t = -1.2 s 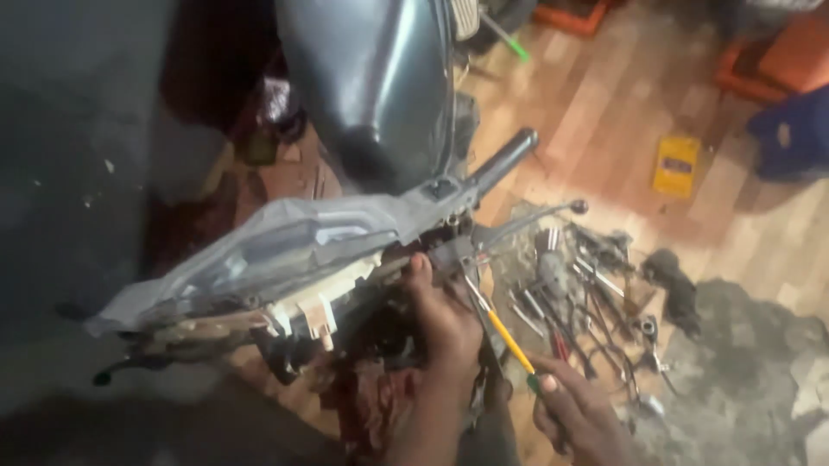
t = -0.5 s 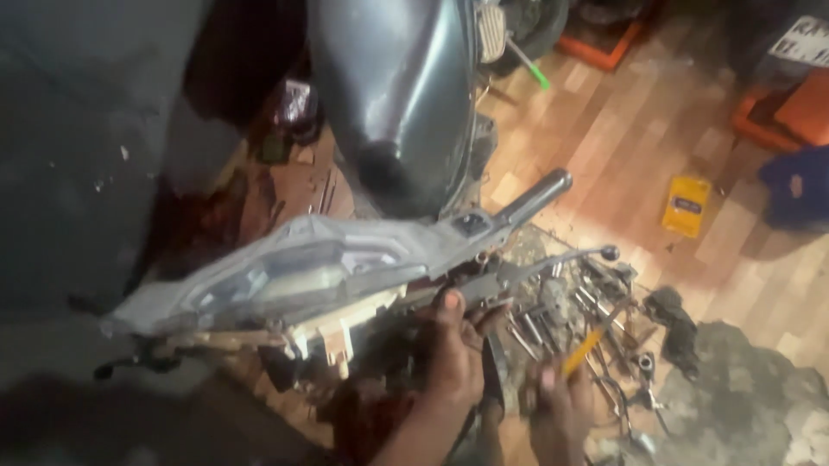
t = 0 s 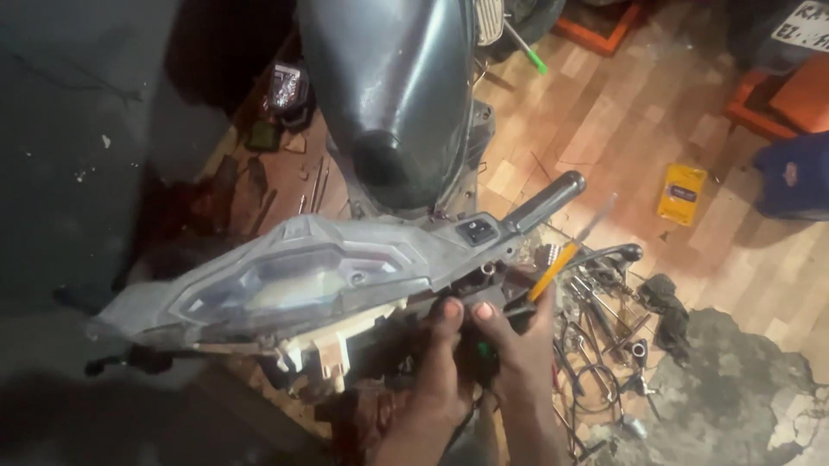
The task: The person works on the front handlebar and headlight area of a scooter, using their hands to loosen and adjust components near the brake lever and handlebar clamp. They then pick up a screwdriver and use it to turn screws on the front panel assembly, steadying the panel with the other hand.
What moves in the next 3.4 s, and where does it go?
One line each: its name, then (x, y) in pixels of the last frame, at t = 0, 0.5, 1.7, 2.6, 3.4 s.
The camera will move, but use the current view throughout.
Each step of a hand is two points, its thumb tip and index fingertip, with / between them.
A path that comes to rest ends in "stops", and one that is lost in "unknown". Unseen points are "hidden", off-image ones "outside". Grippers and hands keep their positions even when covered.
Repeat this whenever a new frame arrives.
yellow-handled screwdriver: (553, 271) (547, 291) (529, 284) (518, 303) (527, 298)
brake lever assembly: (510, 298) (507, 308) (505, 279) (489, 304) (500, 289)
left hand: (448, 310)/(478, 298) (470, 371)/(475, 348) (459, 324)/(446, 296) (465, 328)/(443, 300) (474, 316)/(452, 290)
right hand: (482, 309)/(519, 268) (495, 327)/(516, 280) (469, 384)/(470, 367) (458, 325)/(476, 303) (469, 319)/(471, 295)

